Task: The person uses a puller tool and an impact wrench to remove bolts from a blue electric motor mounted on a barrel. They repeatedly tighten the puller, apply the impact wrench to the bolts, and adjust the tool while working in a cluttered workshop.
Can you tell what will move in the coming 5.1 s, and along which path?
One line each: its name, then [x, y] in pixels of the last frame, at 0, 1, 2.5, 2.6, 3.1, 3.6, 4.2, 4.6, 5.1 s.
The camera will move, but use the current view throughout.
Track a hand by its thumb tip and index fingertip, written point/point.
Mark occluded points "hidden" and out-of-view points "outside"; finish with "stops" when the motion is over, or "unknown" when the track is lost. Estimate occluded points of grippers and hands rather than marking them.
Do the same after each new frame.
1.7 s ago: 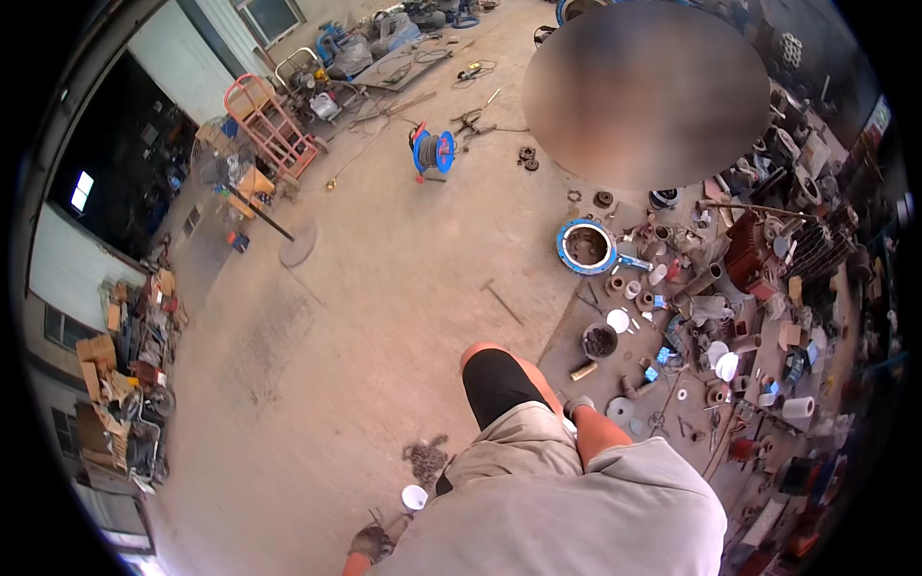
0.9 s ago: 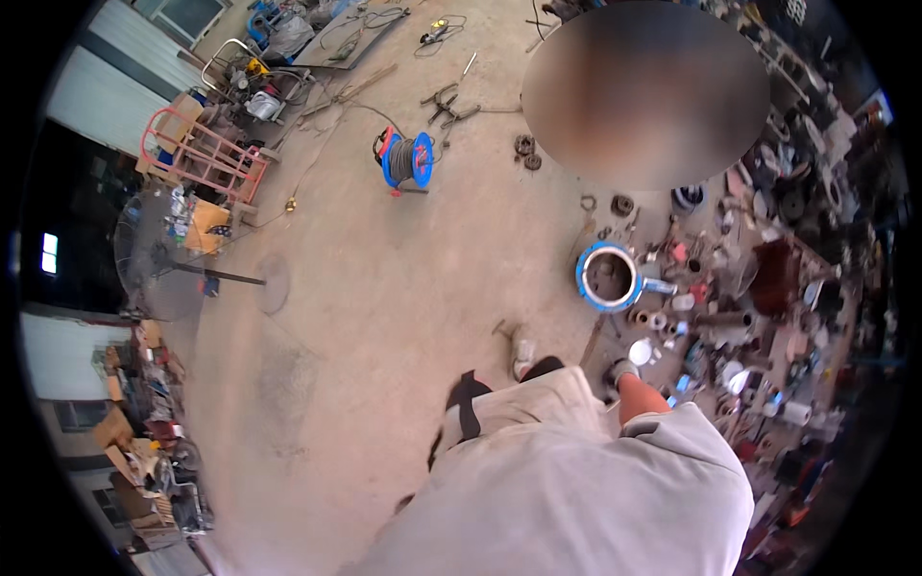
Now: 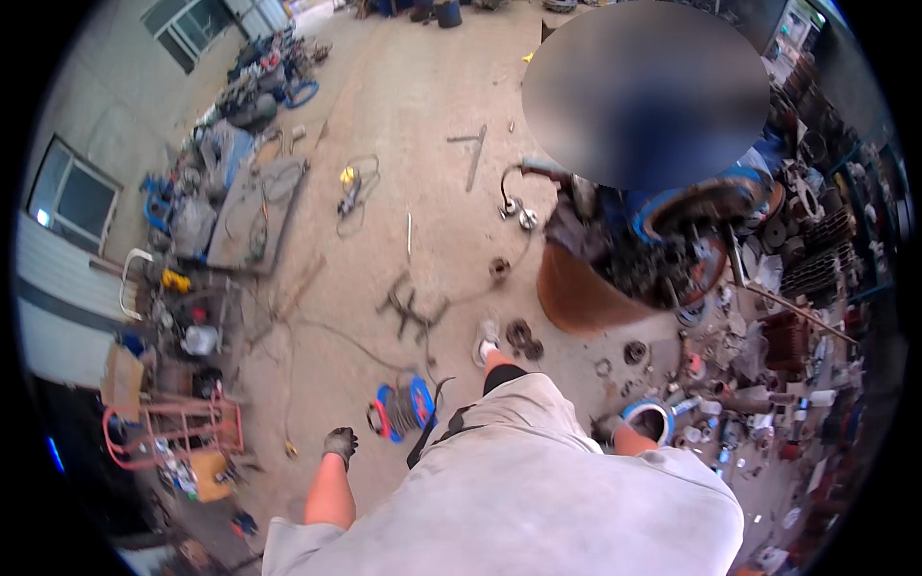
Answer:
long screwdriver with dark handle: hidden hidden [588, 98] [601, 99] [626, 114] [631, 118] [634, 134] [636, 114] [637, 106]
left hand: [349, 427]/[354, 430] [403, 57]/[398, 63] [678, 109]/[668, 116] [676, 110]/[658, 118] [666, 92]/[645, 106] [650, 86]/[641, 98] [653, 81]/[643, 85] stops
right hand: [585, 432]/[591, 429] [432, 240]/[430, 251] [572, 83]/[573, 92] [585, 86]/[586, 94] [604, 105]/[607, 112] [602, 108]/[612, 112] [612, 124]/[613, 138] [611, 100]/[617, 116] [616, 96]/[621, 109]

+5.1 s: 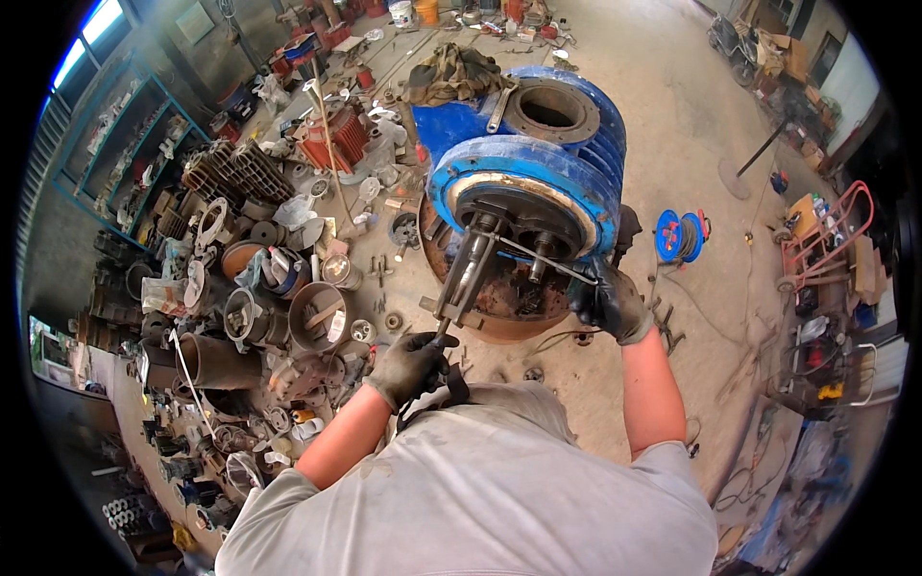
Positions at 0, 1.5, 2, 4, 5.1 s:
right hand: [598, 260]/[573, 269] [588, 285]/[575, 260] [594, 262]/[577, 265] [605, 265]/[586, 257] [611, 259]/[584, 268]

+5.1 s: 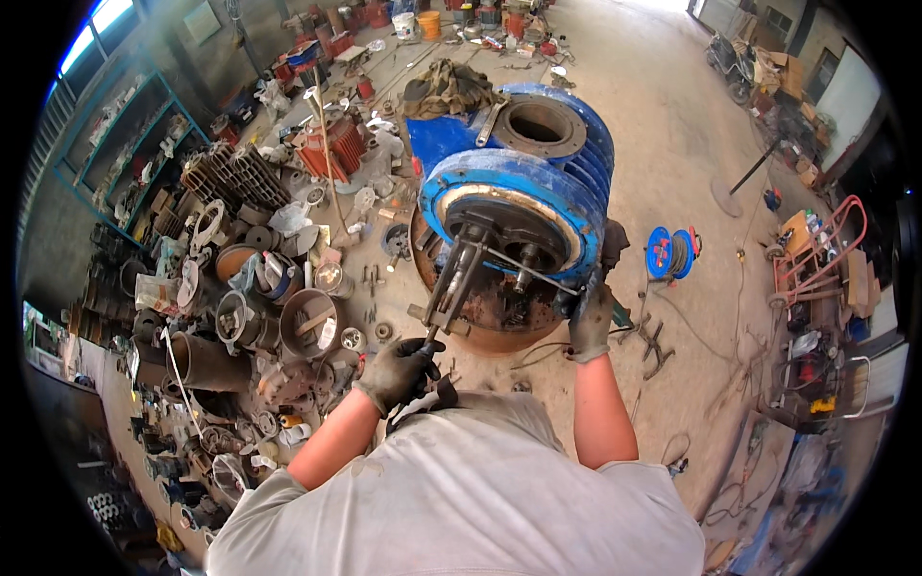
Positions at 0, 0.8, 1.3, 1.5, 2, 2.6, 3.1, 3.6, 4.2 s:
long screwdriver with dark handle: [537, 274] [538, 270] [533, 267] [536, 268] [536, 265] [536, 267] [551, 260] [582, 125] [548, 121]
right hand: [595, 270]/[569, 278] [583, 276]/[563, 266] [574, 278]/[562, 300] [570, 276]/[559, 292] [565, 284]/[576, 279] [578, 301]/[579, 295] [582, 289]/[582, 265] [604, 165]/[609, 155] [606, 140]/[622, 131]

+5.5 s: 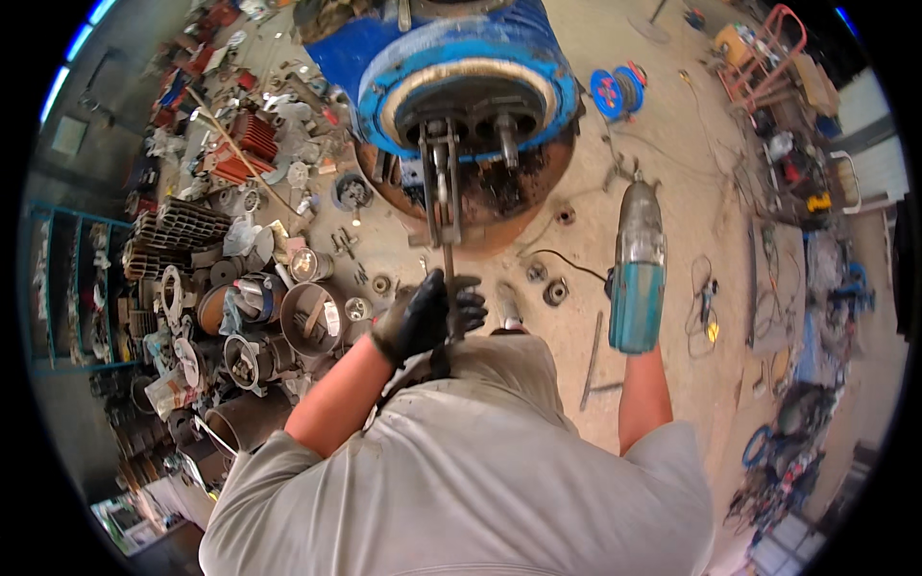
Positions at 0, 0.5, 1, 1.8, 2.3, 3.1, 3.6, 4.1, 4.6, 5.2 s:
steel two-jaw puller: [444, 209] [443, 207] [445, 206] [444, 207] [446, 206] [445, 200] [452, 193] [450, 188] stops
teal corded impact wrench: [637, 271] [498, 415] [475, 389] [484, 404] [483, 393] [482, 391] [476, 390] [478, 387] stops
left hand: [434, 266]/[480, 280] [459, 262]/[479, 283] [465, 254]/[472, 278] [469, 260]/[474, 288] [468, 255]/[470, 290] [418, 256]/[478, 283] [422, 139]/[484, 153] [418, 131]/[465, 149] [415, 131]/[462, 143] [417, 130]/[463, 139]
right hand: [638, 268]/[630, 251] [499, 426]/[493, 404] [471, 413]/[486, 385] [476, 417]/[483, 397] [460, 397]/[464, 376] [497, 401]/[469, 383] [461, 403]/[465, 389] [474, 398]/[481, 379] stops

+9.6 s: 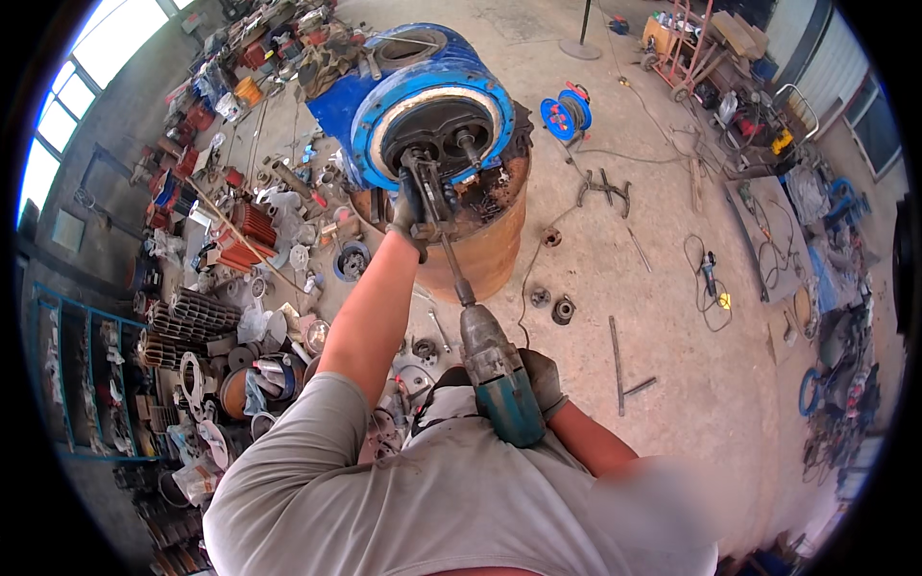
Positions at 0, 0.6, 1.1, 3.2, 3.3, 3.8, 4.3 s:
steel two-jaw puller: [431, 206] [432, 206] [438, 219] [369, 367] [365, 376] [367, 409] [399, 431]
teal corded impact wrench: [501, 374] [499, 374] [509, 376] [613, 360] [613, 352] [546, 183] [519, 155]
left hand: [403, 164]/[436, 166] [404, 165]/[437, 170] [413, 180]/[443, 184] [374, 341]/[368, 342] [374, 348]/[366, 347] [340, 395]/[349, 387] [370, 414]/[377, 401]
right hand: [502, 379]/[506, 360] [502, 379]/[504, 358] [505, 374]/[502, 355] [585, 375]/[591, 363] [587, 368]/[593, 357] [565, 197]/[564, 177] [536, 151]/[529, 131]

